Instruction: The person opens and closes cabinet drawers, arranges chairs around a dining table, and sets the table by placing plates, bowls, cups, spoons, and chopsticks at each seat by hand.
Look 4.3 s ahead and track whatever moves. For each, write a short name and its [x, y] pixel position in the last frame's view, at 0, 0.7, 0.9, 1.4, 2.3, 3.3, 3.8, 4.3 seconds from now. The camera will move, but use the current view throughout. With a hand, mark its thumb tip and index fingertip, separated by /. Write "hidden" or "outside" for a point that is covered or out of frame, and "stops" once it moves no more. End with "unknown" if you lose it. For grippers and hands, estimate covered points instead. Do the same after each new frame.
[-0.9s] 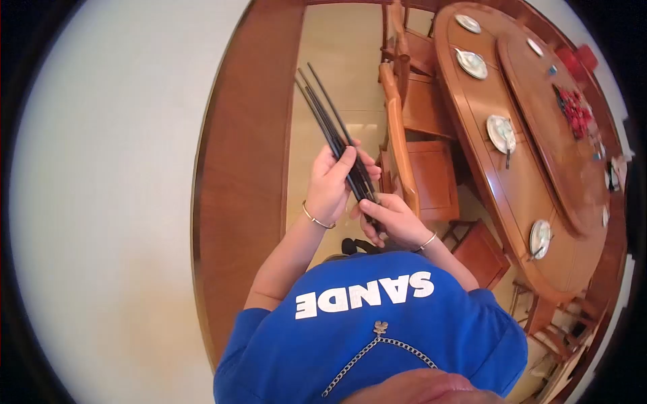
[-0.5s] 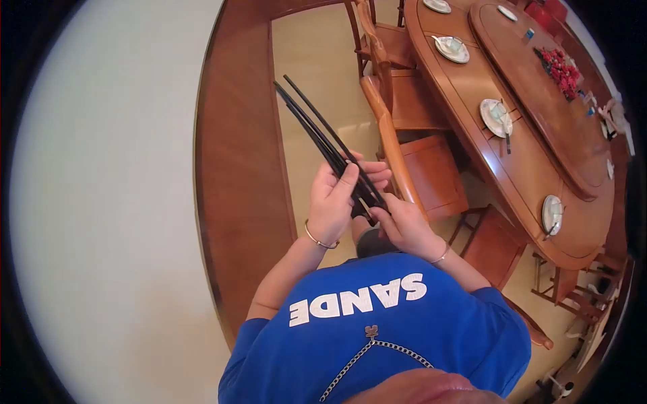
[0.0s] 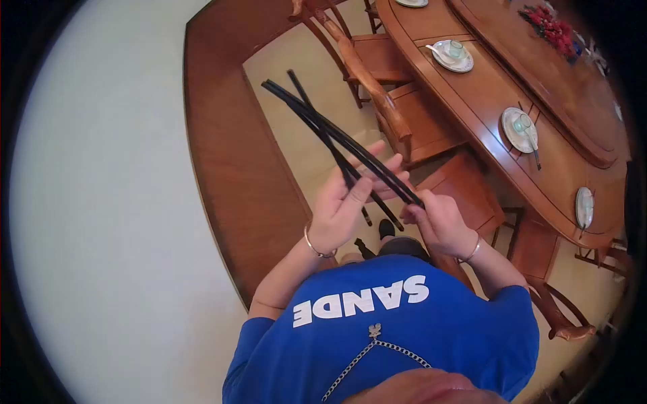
pair of black chopsticks: [344, 140] [472, 58] [471, 64] [459, 58] stops
pair of black chopsticks: [334, 151] [205, 70] [221, 45] [260, 4] outside outside stops
left hand: [366, 176]/[373, 146] [213, 76]/[219, 70] [226, 52]/[233, 47] [260, 8]/[266, 6] outside outside outside outside
right hand: [411, 209]/[415, 206] [462, 67]/[458, 74] [461, 73]/[456, 78] [450, 70]/[447, 77] outside [396, 0]/[395, 4] outside [296, 209]/[287, 196]

